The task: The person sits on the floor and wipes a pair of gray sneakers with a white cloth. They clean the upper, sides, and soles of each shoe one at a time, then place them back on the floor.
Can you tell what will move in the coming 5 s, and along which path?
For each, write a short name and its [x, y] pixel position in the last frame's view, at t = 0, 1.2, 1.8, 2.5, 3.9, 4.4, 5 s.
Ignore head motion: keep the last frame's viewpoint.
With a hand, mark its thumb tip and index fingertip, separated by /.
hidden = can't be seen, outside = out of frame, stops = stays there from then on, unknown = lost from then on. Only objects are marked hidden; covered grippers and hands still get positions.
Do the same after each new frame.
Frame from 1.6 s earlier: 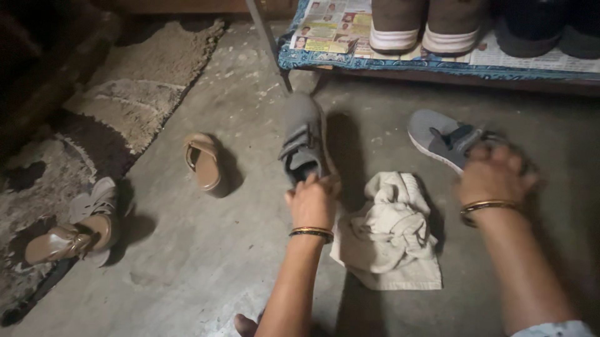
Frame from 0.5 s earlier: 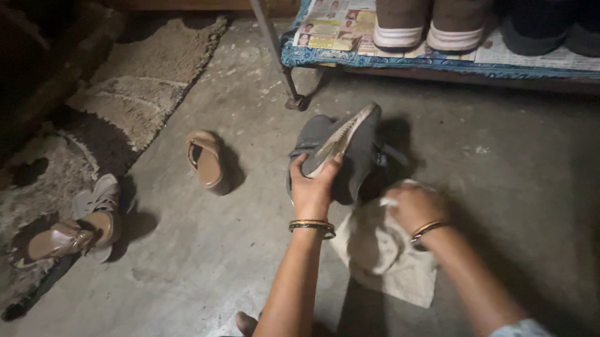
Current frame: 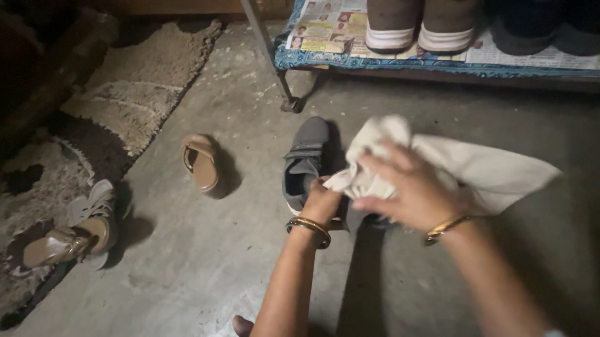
gray velcro sneaker: [367, 208] [361, 200] [375, 196] [360, 211] [362, 177] [366, 197] [336, 157]
white cloth: [436, 168] [427, 177] [436, 171] [413, 206] [425, 198] [378, 147] [399, 167]
left hand: [348, 176]/[335, 175] [344, 173]/[314, 182] [345, 176]/[308, 182] [378, 207]/[349, 174] [348, 160]/[334, 142] [345, 163]/[331, 142] [330, 158]/[317, 152]
right hand: [356, 196]/[365, 147] [385, 195]/[375, 175] [396, 177]/[393, 158] [400, 178]/[404, 161] [411, 200]/[410, 179] [377, 192]/[359, 164] [373, 200]/[351, 188]

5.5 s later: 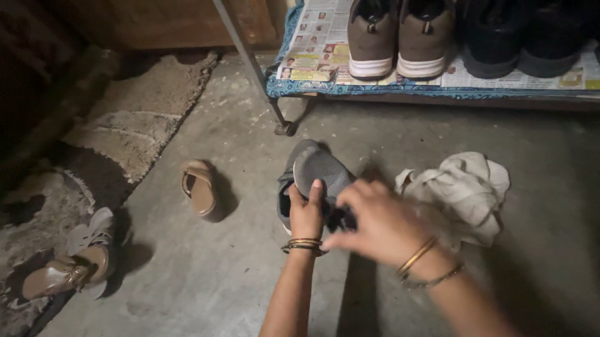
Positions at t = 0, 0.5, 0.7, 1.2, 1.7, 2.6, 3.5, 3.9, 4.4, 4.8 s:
gray velcro sneaker: [333, 192] [353, 203] [357, 199] [350, 200] [344, 205] [376, 197] [372, 194] [332, 191] [321, 188] [357, 188]
white cloth: [459, 197] [459, 197] [459, 197] [459, 197] [454, 207] [424, 192] [417, 198] [391, 181] [389, 183] [405, 211]
left hand: [317, 182]/[310, 183] [325, 182]/[318, 176] [323, 185]/[319, 177] [367, 224]/[322, 190] [354, 224]/[324, 206] [347, 207]/[344, 201] [382, 245]/[374, 226] [314, 173]/[291, 174] [330, 183]/[302, 164] [322, 179]/[299, 168]
right hand: [335, 243]/[348, 209] [368, 191]/[372, 191] [371, 191]/[380, 195] [369, 195]/[377, 196] [402, 191]/[413, 169] [427, 166]/[444, 155] [439, 198]/[430, 173] [366, 191]/[378, 146] [341, 207]/[338, 177] [412, 184]/[403, 168]

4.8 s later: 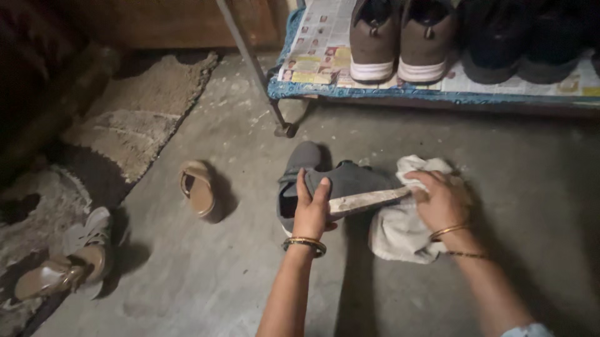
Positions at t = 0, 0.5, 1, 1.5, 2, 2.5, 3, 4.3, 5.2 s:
gray velcro sneaker: [360, 190] [359, 194] [365, 185] [373, 189] [363, 189] [347, 200] [346, 210] [363, 189] [367, 190]
white cloth: [410, 213] [402, 217] [409, 210] [416, 217] [405, 212] [406, 197] [413, 192] [416, 204] [418, 209]
left hand: [326, 181]/[302, 169] [325, 186]/[304, 176] [363, 215]/[313, 166] [361, 220]/[316, 163] [356, 220]/[311, 167] [357, 219]/[315, 168] [359, 218]/[316, 166] [355, 223]/[324, 165] [355, 224]/[328, 166]
right hand: [414, 186]/[406, 170] [414, 188]/[397, 170] [400, 181]/[388, 164] [436, 188]/[423, 169] [412, 183]/[393, 172] [379, 194]/[359, 183] [364, 198]/[347, 184] [398, 186]/[384, 170] [405, 184]/[393, 172]

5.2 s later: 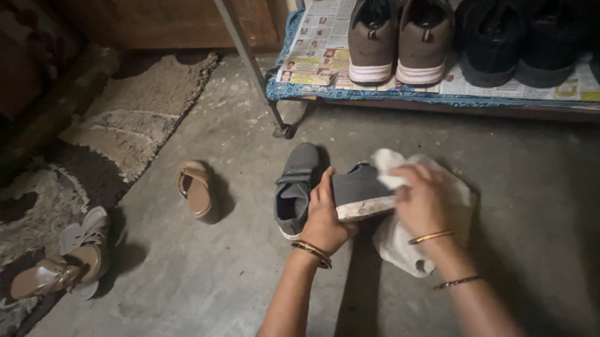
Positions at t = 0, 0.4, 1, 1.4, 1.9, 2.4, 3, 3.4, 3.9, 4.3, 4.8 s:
gray velcro sneaker: [366, 194] [367, 192] [369, 191] [370, 192] [372, 194] [357, 207] [351, 219] [373, 192] [362, 212] [381, 201] [364, 212]
white cloth: [417, 213] [415, 214] [416, 212] [406, 197] [428, 216] [421, 195] [414, 200] [411, 209] [424, 206] [422, 217] [415, 211]
left hand: [353, 229]/[326, 169] [352, 228]/[324, 168] [354, 227]/[323, 170] [355, 216]/[323, 169] [351, 203]/[319, 182] [328, 193]/[358, 196] [329, 194]/[362, 202] [340, 188]/[361, 194] [354, 239]/[349, 190] [356, 236]/[355, 183] [337, 231]/[333, 190]
right hand: [405, 188]/[392, 176] [419, 184]/[407, 171] [416, 190]/[405, 173] [356, 205]/[342, 193] [457, 175]/[462, 165] [375, 205]/[362, 194] [365, 208]/[360, 200] [419, 183]/[412, 173] [380, 200]/[371, 189] [423, 186]/[427, 169] [397, 187]/[390, 171]

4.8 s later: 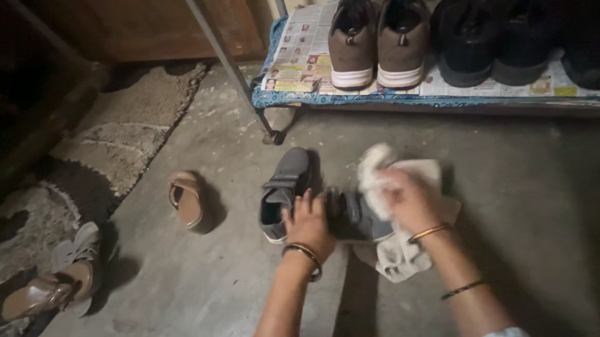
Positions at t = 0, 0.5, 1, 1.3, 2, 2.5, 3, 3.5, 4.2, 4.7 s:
gray velcro sneaker: [354, 216] [356, 220] [352, 227] [354, 221] [378, 247] [376, 248] [357, 241] [362, 232] [366, 205] [361, 202]
white cloth: [403, 213] [420, 219] [402, 244] [429, 224] [420, 255] [431, 260] [423, 261] [428, 241] [422, 218] [416, 201]
left hand: [329, 237]/[322, 196] [346, 243]/[333, 192] [340, 251]/[328, 195] [350, 252]/[333, 194] [355, 240]/[340, 190] [361, 266]/[346, 211] [360, 272]/[322, 214] [361, 268]/[321, 223] [332, 232]/[333, 216] [343, 230]/[310, 180]
right hand: [385, 190]/[377, 174] [379, 204]/[375, 191] [394, 205]/[398, 199] [378, 214]/[375, 200] [433, 221]/[423, 188] [423, 225]/[418, 191] [385, 225]/[382, 198] [422, 212]/[413, 180] [416, 180]/[430, 157] [407, 184]/[406, 157]

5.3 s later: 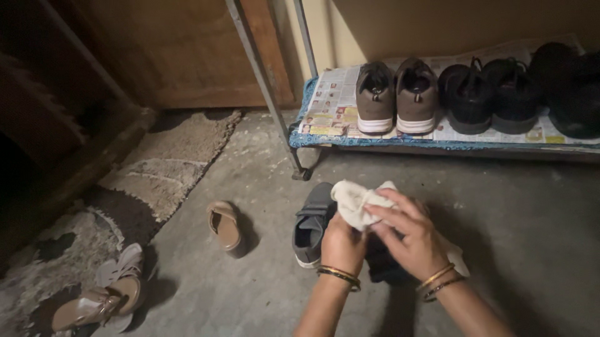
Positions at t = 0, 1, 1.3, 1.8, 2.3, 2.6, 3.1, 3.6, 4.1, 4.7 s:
gray velcro sneaker: [382, 255] [394, 247] [390, 255] [388, 250] [385, 255] [386, 237] [367, 235] [364, 234] [361, 231] [368, 243]
white cloth: [367, 204] [418, 234] [370, 209] [399, 207] [393, 227] [414, 216] [383, 216] [379, 190] [378, 209] [412, 223]
left hand: [367, 227]/[361, 206] [379, 235]/[375, 213] [372, 230]/[371, 223] [362, 231]/[360, 210] [369, 231]/[367, 209] [376, 240]/[365, 201] [377, 254]/[348, 193] [363, 241]/[332, 189] [359, 241]/[329, 190] [335, 229]/[336, 196]
right hand: [377, 226]/[369, 207] [415, 223]/[405, 209] [398, 216]/[393, 203] [412, 209]/[410, 197] [410, 218]/[408, 210] [426, 207]/[424, 194] [383, 239]/[371, 224] [392, 214]/[385, 187] [389, 228]/[378, 216] [408, 222]/[401, 209]

